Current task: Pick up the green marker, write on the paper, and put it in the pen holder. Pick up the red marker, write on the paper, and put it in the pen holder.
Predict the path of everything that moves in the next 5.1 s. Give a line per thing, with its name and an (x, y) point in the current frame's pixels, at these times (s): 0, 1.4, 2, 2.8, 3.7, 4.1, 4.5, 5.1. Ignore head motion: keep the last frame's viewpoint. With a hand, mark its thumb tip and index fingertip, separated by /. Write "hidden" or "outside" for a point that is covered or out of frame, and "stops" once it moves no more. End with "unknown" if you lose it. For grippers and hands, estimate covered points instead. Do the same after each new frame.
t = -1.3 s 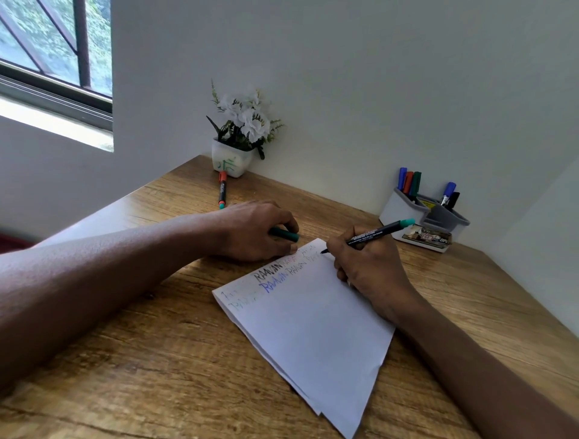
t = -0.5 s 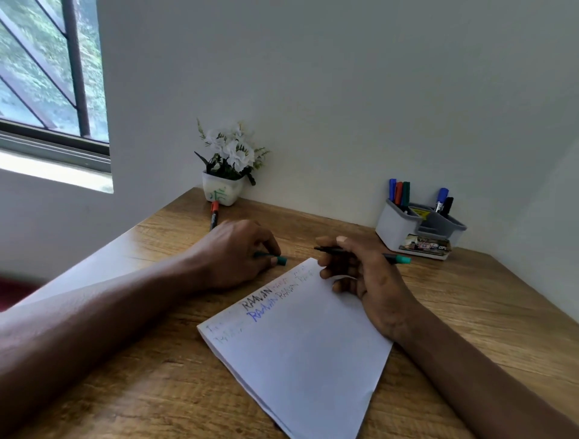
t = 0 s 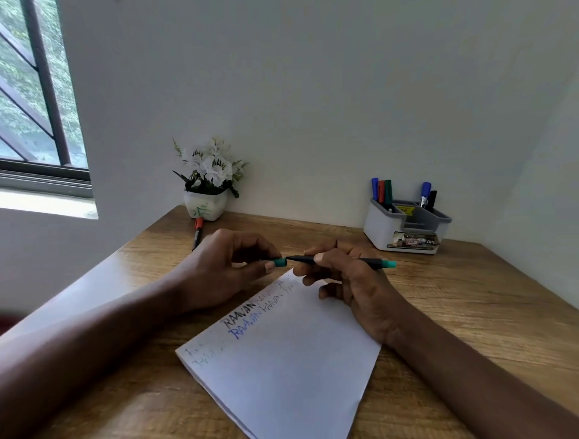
green marker: (344, 262) (355, 241) (439, 190) (432, 203) stops
red marker: (197, 234) (197, 234) (197, 234) (197, 234) (197, 234) (215, 231) (248, 192) (295, 268)
green marker cap: (276, 262) (333, 216) (458, 166) (434, 195) stops
red marker cap: (199, 224) (199, 224) (199, 224) (199, 224) (199, 224) (199, 220) (231, 184) (273, 263)
left hand: (272, 265)/(281, 259) (280, 285)/(277, 267) (282, 280)/(283, 265) (283, 279)/(288, 261) (273, 290)/(279, 259) (277, 291)/(282, 262) (278, 284)/(278, 264) (274, 245)/(275, 251)
right hand: (317, 256)/(306, 256) (327, 240)/(328, 228) (434, 190)/(476, 146) (434, 206)/(435, 183) (212, 213)/(230, 223) (201, 229)/(213, 219) (247, 202)/(254, 194) (284, 267)/(279, 255)

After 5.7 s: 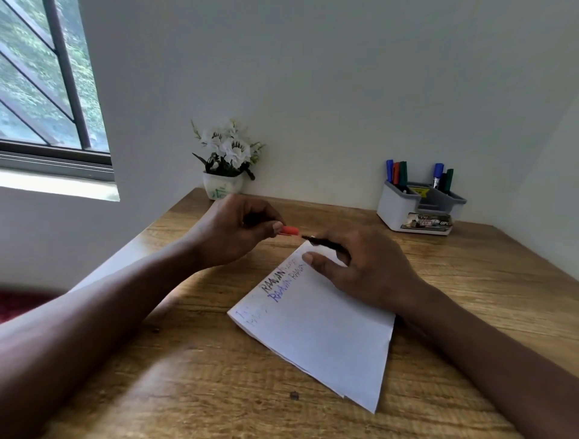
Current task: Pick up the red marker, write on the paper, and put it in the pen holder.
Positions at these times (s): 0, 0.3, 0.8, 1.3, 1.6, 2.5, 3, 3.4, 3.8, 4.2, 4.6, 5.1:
red marker: (335, 246) (343, 254) (319, 246) (325, 249) (343, 267) (306, 259) (310, 259) (310, 260) (313, 257) stops
folded white paper: (321, 319) (321, 319) (320, 295) (318, 299) (331, 292) stops
red marker cap: (288, 231) (276, 241) (269, 241) stops
left hand: (280, 225)/(283, 228) (273, 234)/(273, 233) (286, 260)/(273, 211) (285, 257)/(272, 218) (283, 256)/(272, 218) (285, 255)/(275, 224) stops
right hand: (306, 248)/(307, 236) (310, 265)/(311, 240) (319, 238)/(302, 218) (308, 250)/(297, 250) (292, 255)/(276, 271) (267, 280)/(283, 293) (270, 281)/(283, 290) (271, 283)/(282, 290) (275, 278)/(285, 286) (276, 274)/(282, 281) (280, 272)/(282, 281) (282, 269)/(284, 279)

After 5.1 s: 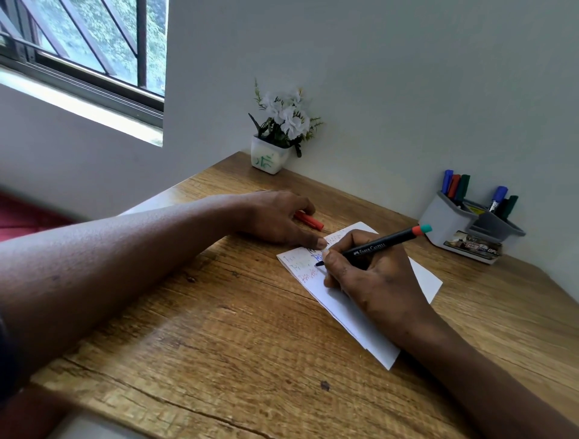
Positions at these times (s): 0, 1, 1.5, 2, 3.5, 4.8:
red marker: (375, 246) (413, 236) (413, 237) (403, 238) (578, 185) (544, 209)
folded white paper: (362, 290) (362, 290) (362, 290) (362, 290) (362, 290) (365, 270)
red marker cap: (310, 221) (321, 207) (332, 211) (356, 224) outside (552, 199)
left hand: (327, 238)/(317, 207) (311, 205)/(321, 204) (325, 213)/(326, 212) (341, 224)/(349, 215) (344, 246)/(347, 233) (368, 272)/(321, 207)
right hand: (325, 251)/(326, 262) (401, 210)/(355, 214) (398, 218)/(359, 213) (378, 227)/(366, 225) (578, 180)/outside (398, 282)/(399, 250)

